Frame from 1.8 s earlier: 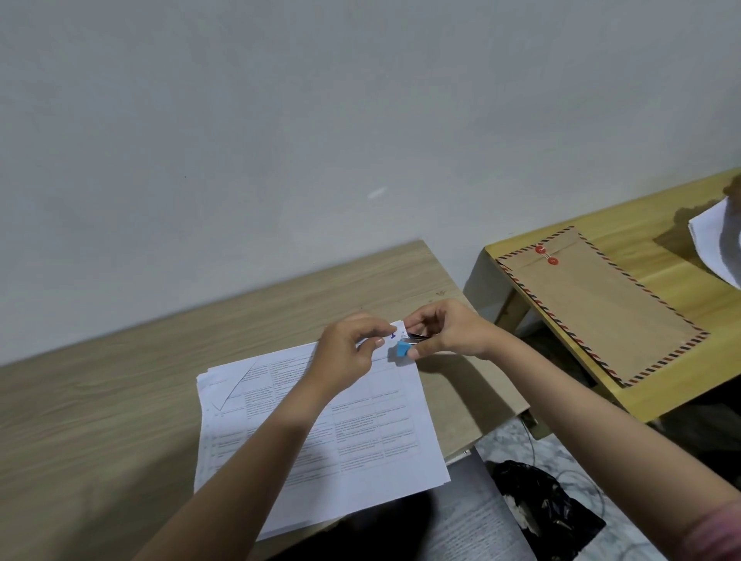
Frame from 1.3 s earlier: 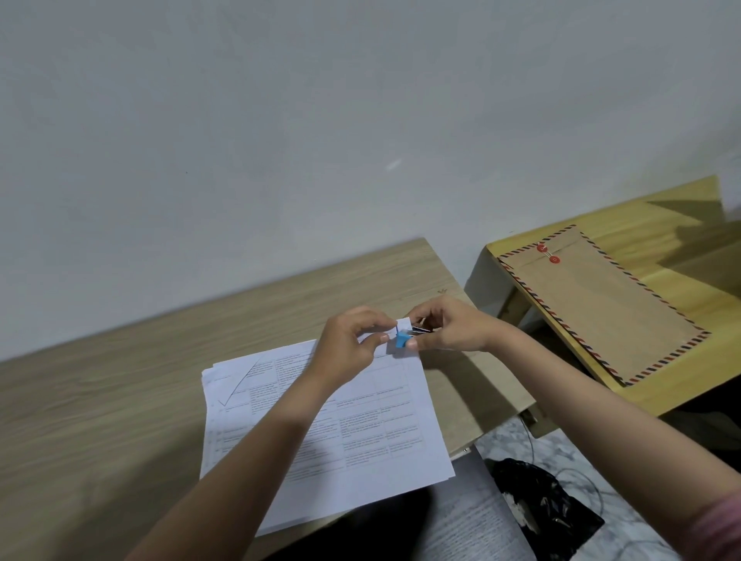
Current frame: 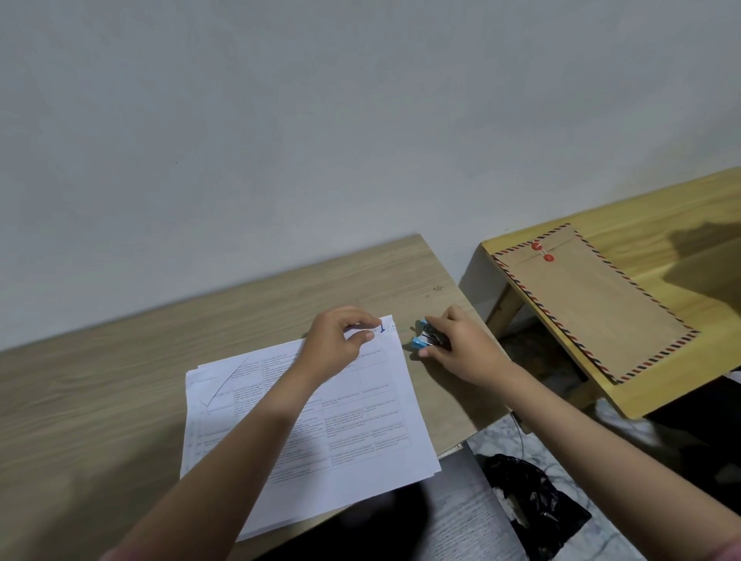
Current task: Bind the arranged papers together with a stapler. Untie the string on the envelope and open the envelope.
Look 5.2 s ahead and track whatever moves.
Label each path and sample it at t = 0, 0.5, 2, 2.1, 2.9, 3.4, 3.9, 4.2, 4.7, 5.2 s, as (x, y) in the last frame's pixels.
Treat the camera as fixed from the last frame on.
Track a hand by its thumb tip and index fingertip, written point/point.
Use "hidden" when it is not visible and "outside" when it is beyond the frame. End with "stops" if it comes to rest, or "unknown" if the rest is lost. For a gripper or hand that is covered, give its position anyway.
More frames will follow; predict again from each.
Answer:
stack of printed white papers: (313, 423) (310, 424) (326, 408) stops
left hand: (371, 332)/(380, 323) (368, 333)/(375, 324) outside outside outside outside outside stops
right hand: (416, 349)/(422, 321) (415, 347)/(423, 322) outside outside outside outside/(0, 540) (32, 465)/(36, 468) (7, 472)/(18, 465) outside/(9, 457) (39, 463)/(55, 458)

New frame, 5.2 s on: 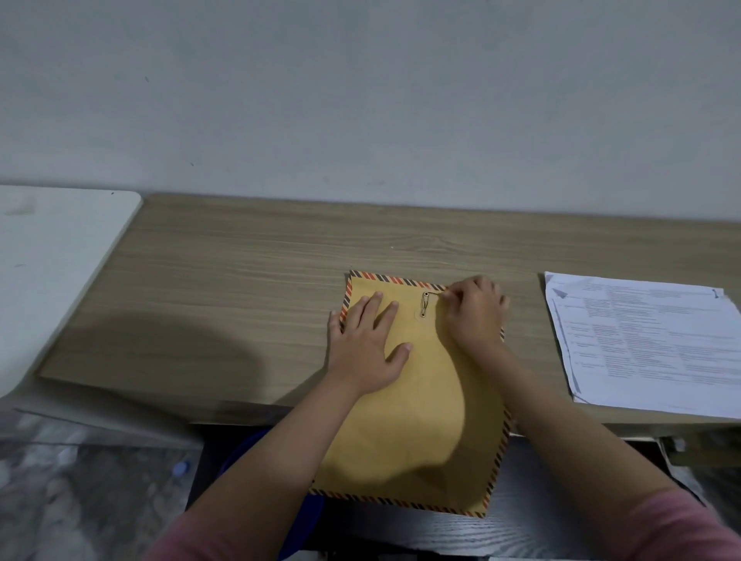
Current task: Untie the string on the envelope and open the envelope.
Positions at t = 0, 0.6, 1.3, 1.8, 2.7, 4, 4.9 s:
yellow string-tie envelope with striped border: (415, 391) (413, 393) (408, 396) (406, 397) (346, 389) (358, 327) (359, 336)
left hand: (408, 341)/(393, 298) (404, 349)/(396, 303) (405, 353)/(397, 308) (405, 357)/(396, 318) (389, 336)/(412, 303) (466, 327)/(450, 289) (489, 354)/(463, 316)
right hand: (452, 291)/(452, 293) (411, 318)/(412, 323) (471, 282)/(472, 286) (413, 300)/(419, 306) (470, 339)/(483, 320) (482, 358)/(479, 341) (670, 343)/(681, 324)

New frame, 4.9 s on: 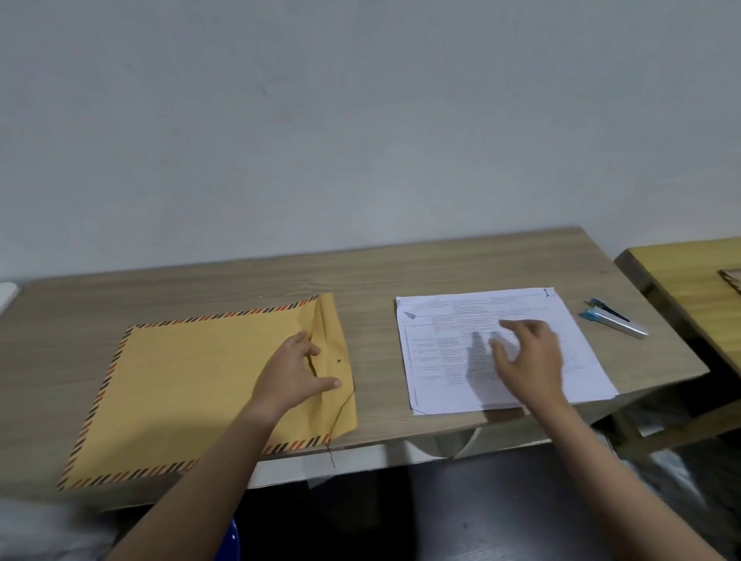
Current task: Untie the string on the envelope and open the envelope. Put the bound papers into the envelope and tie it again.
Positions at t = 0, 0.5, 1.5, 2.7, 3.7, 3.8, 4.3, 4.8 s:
stack of printed white papers: (496, 349) (492, 346) (459, 343) (431, 335) (431, 328) (433, 328) (439, 331) (438, 322)
yellow string-tie envelope with striped border: (214, 387) (231, 402) (237, 389) (237, 413) (240, 429) (241, 430) (252, 419) (266, 416)
left hand: (340, 384)/(320, 351) (356, 379)/(331, 351) (339, 374)/(331, 346) (344, 338)/(338, 348) (338, 350)/(323, 331) (335, 348)/(325, 335) (344, 343)/(335, 326) (351, 344)/(344, 329)
right hand: (493, 344)/(501, 326) (541, 358)/(573, 331) (518, 307)/(502, 279) (485, 330)/(485, 290) (489, 315)/(483, 274) (489, 316)/(482, 275) (478, 308)/(473, 270) (482, 309)/(472, 272)

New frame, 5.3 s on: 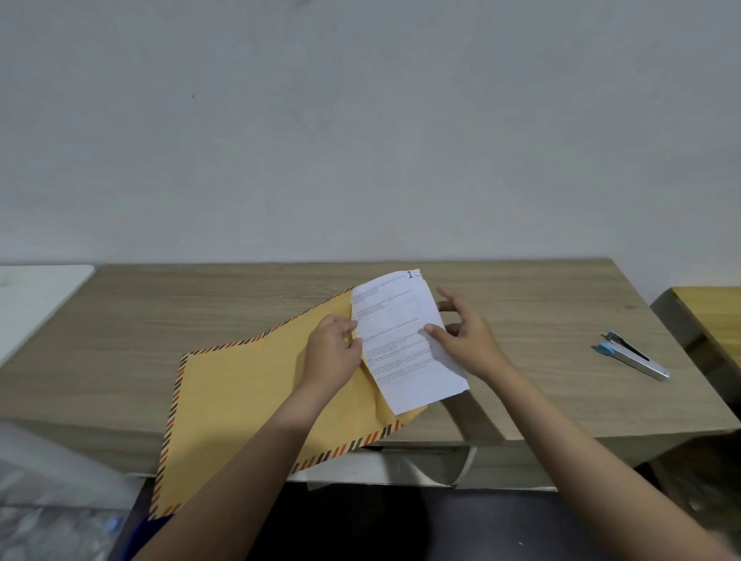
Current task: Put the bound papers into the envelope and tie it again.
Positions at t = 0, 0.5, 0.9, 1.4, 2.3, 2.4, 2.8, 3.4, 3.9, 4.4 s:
stack of printed white papers: (403, 342) (391, 344) (374, 349) (374, 352) hidden hidden hidden hidden hidden hidden
yellow string-tie envelope with striped border: (280, 394) (287, 393) (287, 389) (286, 389) (296, 395) stops
left hand: (358, 336)/(354, 321) (364, 333)/(359, 317) (362, 330)/(359, 314) (366, 337)/(362, 321) (380, 392)/(374, 354) stops
right hand: (426, 325)/(435, 290) (402, 338)/(401, 309) (387, 353)/(375, 332) (409, 370)/(408, 353) (424, 372)/(419, 366) (418, 373)/(409, 370) (417, 387)/(405, 369) (432, 381)/(423, 378) (419, 375)/(421, 373) (456, 363)/(450, 360)

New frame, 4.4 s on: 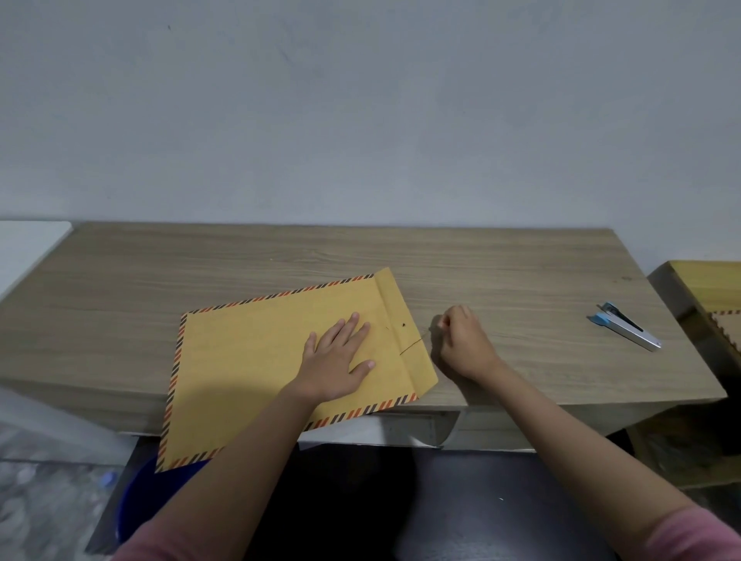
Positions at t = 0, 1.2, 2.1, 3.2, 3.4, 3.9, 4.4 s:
yellow string-tie envelope with striped border: (288, 360) (291, 377) (384, 420) (385, 412) (384, 412) (381, 415) (378, 416)
left hand: (371, 358)/(367, 320) (380, 355)/(367, 318) (381, 360)/(357, 318) (380, 360)/(356, 307) (380, 360)/(360, 306) (375, 380)/(363, 309) (368, 381)/(352, 310)
right hand: (450, 331)/(444, 327) (457, 316)/(453, 303) (409, 326)/(400, 323) (389, 317)/(388, 320) (387, 321)/(391, 322) (392, 346)/(394, 339) (362, 334)/(365, 336)

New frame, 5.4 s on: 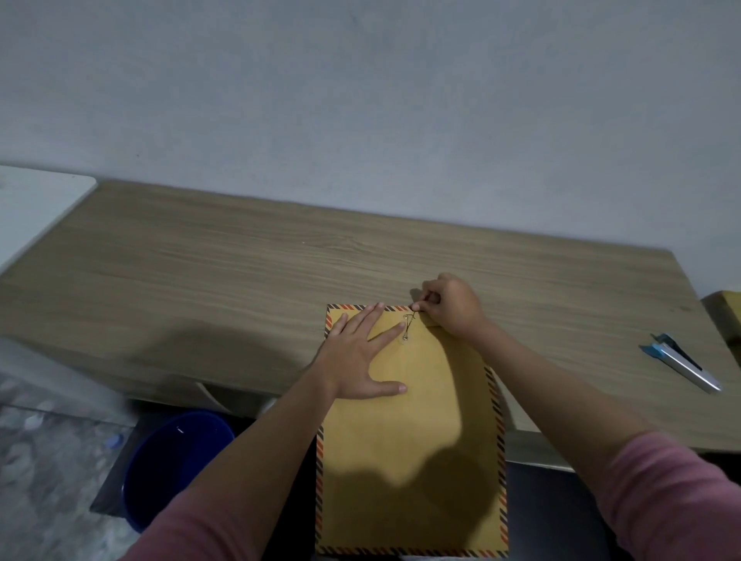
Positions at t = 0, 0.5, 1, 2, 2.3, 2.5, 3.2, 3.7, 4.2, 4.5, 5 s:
left hand: (406, 385)/(403, 318) (404, 385)/(401, 320) (407, 387)/(383, 304) (406, 382)/(383, 307) (405, 382)/(383, 308) (405, 382)/(382, 308) (405, 382)/(393, 312) (405, 382)/(389, 314) (406, 381)/(378, 318) (406, 380)/(370, 323) (407, 379)/(370, 325)
right hand: (414, 306)/(426, 304) (400, 301)/(412, 298) (387, 296)/(399, 295) (423, 340)/(427, 348) (405, 358)/(407, 354) (402, 347)/(406, 350) (424, 325)/(425, 326) (417, 311)/(420, 311) (391, 300)/(398, 298) (393, 306)/(398, 305) (387, 304)/(394, 300)

